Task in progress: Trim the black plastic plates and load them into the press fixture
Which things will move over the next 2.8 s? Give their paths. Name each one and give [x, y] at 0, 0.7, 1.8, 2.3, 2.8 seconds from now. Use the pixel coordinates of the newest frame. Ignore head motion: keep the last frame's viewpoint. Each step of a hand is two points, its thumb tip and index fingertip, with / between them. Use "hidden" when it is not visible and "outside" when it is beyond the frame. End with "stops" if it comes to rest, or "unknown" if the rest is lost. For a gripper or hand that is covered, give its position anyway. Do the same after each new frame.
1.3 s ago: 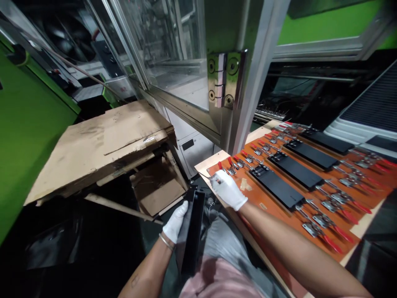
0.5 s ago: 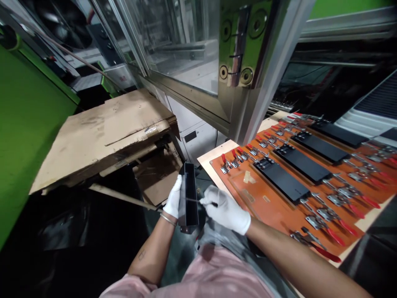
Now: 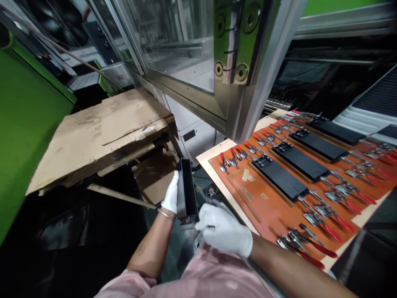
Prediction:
black plastic plate: [187, 191] [174, 191] hidden [188, 194] [196, 198]
thin metal trimming tool: [198, 228] [189, 228] [191, 237] [196, 206] [199, 198]
left hand: [178, 171]/[189, 177] [163, 174]/[174, 176] unknown
right hand: [203, 220]/[204, 228] [193, 223]/[189, 230] [193, 235]/[189, 237] [200, 206]/[196, 204] [208, 206]/[203, 205]

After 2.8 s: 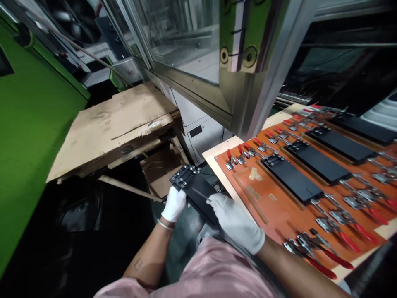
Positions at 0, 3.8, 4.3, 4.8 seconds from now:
black plastic plate: [200, 195] [218, 191] [217, 188] [219, 194]
thin metal trimming tool: [202, 195] [228, 171] [223, 176] [225, 179]
left hand: [191, 184]/[192, 189] [211, 182]/[213, 178] [215, 182]/[215, 176] [213, 184]/[215, 181]
right hand: [212, 205]/[207, 203] [235, 182]/[228, 190] [235, 182]/[229, 191] [229, 187]/[225, 195]

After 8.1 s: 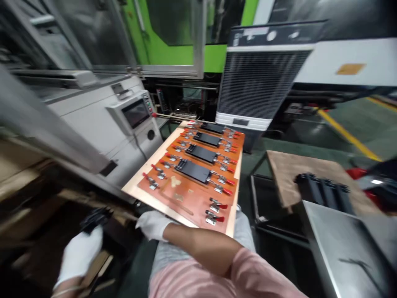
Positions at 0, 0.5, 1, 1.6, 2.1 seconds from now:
black plastic plate: hidden [134, 239] [126, 231] [111, 230] [117, 243]
thin metal trimming tool: hidden [128, 220] [127, 218] [116, 223] [133, 220]

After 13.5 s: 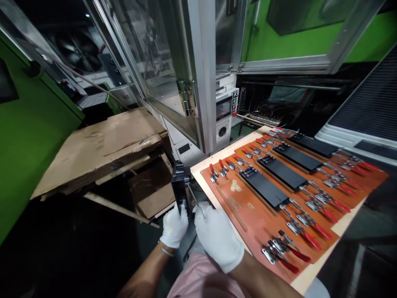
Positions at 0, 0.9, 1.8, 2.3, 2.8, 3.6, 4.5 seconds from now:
black plastic plate: [180, 189] [154, 190] [187, 222] [199, 223] [196, 220] [199, 220] [192, 188]
thin metal trimming tool: [194, 198] [193, 187] [202, 182] [221, 181] [217, 187] [207, 203] [198, 198]
left hand: [182, 207]/[182, 210] [141, 209]/[144, 199] [181, 235]/[180, 250] [193, 203]/[196, 210] [192, 201]/[192, 206] [196, 201]/[195, 204] [185, 188]/[188, 198]
right hand: [200, 210]/[195, 213] [197, 196]/[192, 199] [199, 190]/[199, 189] [216, 195]/[215, 191] [219, 196]/[220, 202] [207, 206]/[206, 213] [202, 209]/[197, 216]

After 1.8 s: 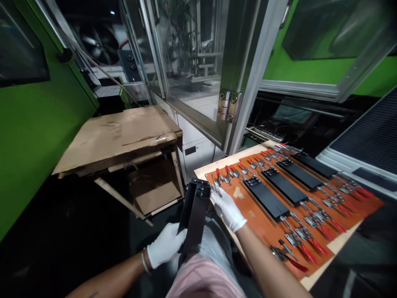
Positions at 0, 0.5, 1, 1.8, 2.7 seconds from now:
black plastic plate: [195, 217] [207, 219] [202, 218] [204, 218] [202, 187]
thin metal trimming tool: [213, 181] [233, 182] [225, 189] [213, 203] [210, 196]
left hand: [190, 228]/[187, 243] [203, 200]/[204, 207] [200, 199]/[198, 204] [202, 200]/[201, 203] [196, 186]/[196, 195]
right hand: [212, 188]/[209, 189] [228, 195]/[225, 192] [227, 198]/[227, 204] [214, 206]/[211, 212] [213, 206]/[208, 212]

